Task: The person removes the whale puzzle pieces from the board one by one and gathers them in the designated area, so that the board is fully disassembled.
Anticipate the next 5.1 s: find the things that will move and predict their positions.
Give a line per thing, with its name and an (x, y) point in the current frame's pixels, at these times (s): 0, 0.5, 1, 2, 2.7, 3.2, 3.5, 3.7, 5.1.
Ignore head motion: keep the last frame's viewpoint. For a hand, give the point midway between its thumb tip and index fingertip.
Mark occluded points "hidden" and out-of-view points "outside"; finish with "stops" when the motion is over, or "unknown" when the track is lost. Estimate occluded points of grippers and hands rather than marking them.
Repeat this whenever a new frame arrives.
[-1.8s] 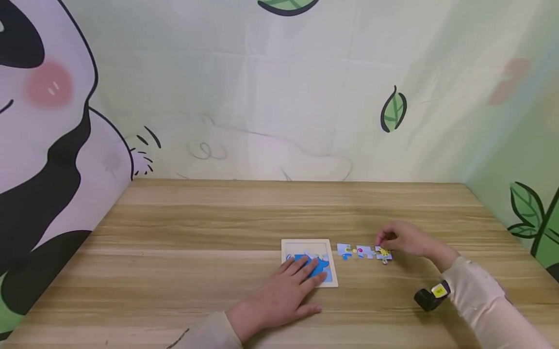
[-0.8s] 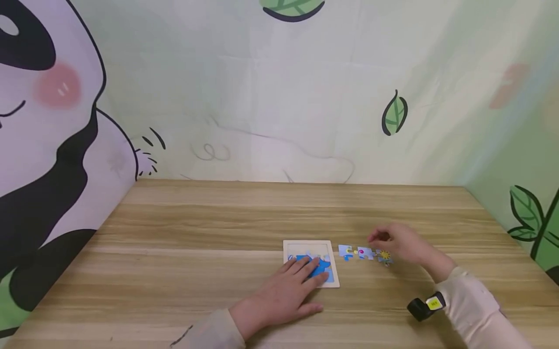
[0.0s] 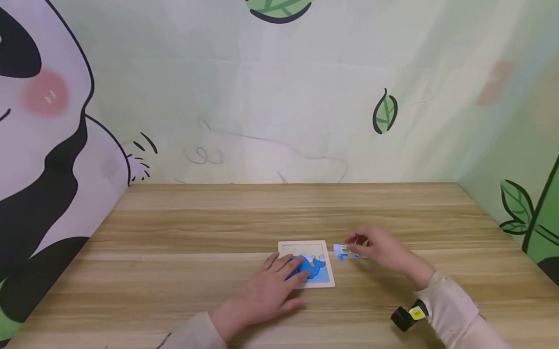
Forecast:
puzzle piece with whale tail tip: (319, 262) (319, 262) (319, 262) (318, 262) (317, 261) (317, 261) (316, 261) (318, 261) (332, 257)
right hand: (338, 240) (323, 244) (312, 249) (307, 253) (308, 253) (307, 252) (308, 250) (309, 249) (322, 245)

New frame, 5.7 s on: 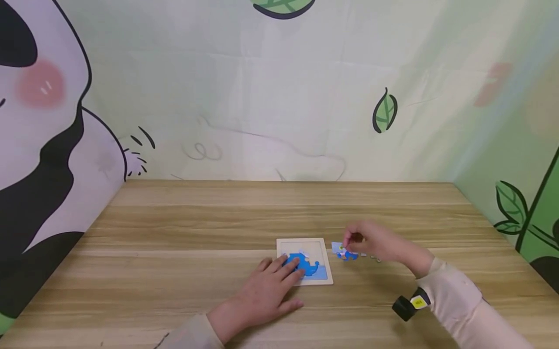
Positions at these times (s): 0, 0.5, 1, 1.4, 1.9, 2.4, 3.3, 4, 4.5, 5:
puzzle piece with whale tail tip: (348, 255) (364, 259) (374, 266) (381, 269) stops
right hand: (337, 243) (351, 248) (360, 252) (365, 254) (365, 255) (365, 257) (350, 242) (323, 238) (304, 244) (297, 248)

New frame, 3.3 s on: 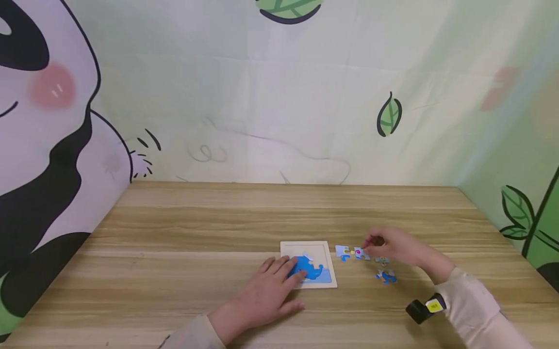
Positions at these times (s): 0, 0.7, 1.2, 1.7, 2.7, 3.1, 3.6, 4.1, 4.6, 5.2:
blue puzzle piece with whale body: (307, 264) (307, 264) (307, 264) (306, 263) (305, 262) (306, 261) (315, 256) (333, 255) (349, 261) (362, 271)
right hand: (354, 245) (328, 241) (308, 247) (301, 250) (300, 247) (302, 244) (310, 240) (324, 237) (339, 242) (351, 251)

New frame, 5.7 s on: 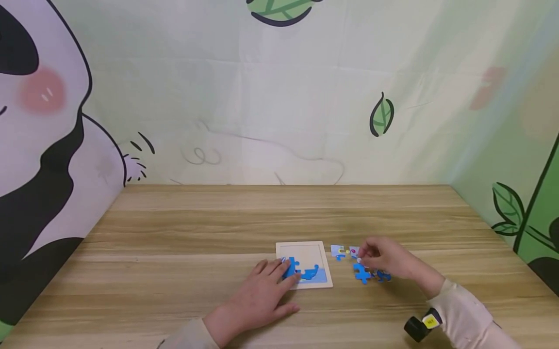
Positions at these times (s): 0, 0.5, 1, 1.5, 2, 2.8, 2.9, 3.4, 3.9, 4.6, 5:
left hand: (296, 281) (296, 280) (296, 280) (296, 280) (298, 281) (307, 295) stops
right hand: (350, 253) (349, 256) (348, 256) (342, 248) (330, 244) (310, 245) (306, 246) (295, 250) (290, 253) stops

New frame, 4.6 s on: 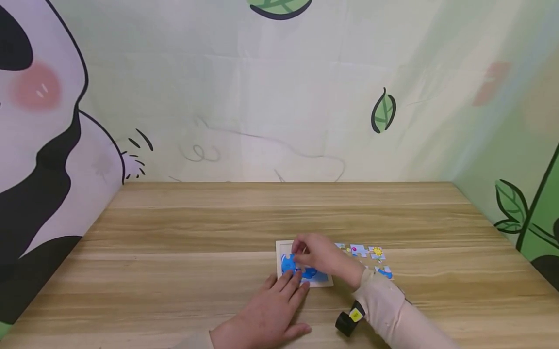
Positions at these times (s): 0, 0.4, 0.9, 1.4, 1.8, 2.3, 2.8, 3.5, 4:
blue puzzle piece with whale head: (289, 263) (290, 262) (295, 256) (306, 252) (321, 254) (338, 261) (346, 270) (346, 272) (345, 275)
right hand: (289, 250) (289, 249) (293, 244) (305, 241) (317, 242) (332, 248) (337, 255) (336, 256) (332, 253)

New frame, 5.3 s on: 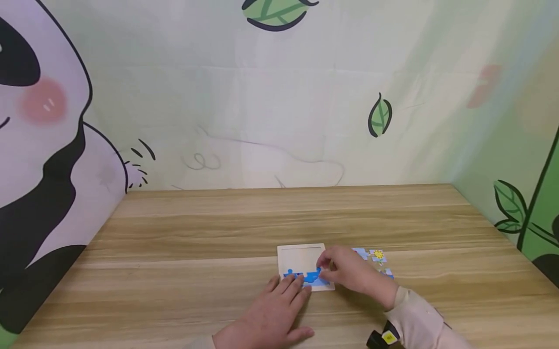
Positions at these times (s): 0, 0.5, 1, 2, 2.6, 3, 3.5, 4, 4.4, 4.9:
light blue corner puzzle piece: (321, 278) (321, 278) (322, 278) (335, 270) (353, 274) (367, 279) (383, 287) (393, 294) stops
right hand: (313, 263) (313, 262) (315, 260) (327, 254) (343, 257) (355, 261) (368, 267) (377, 272) stops

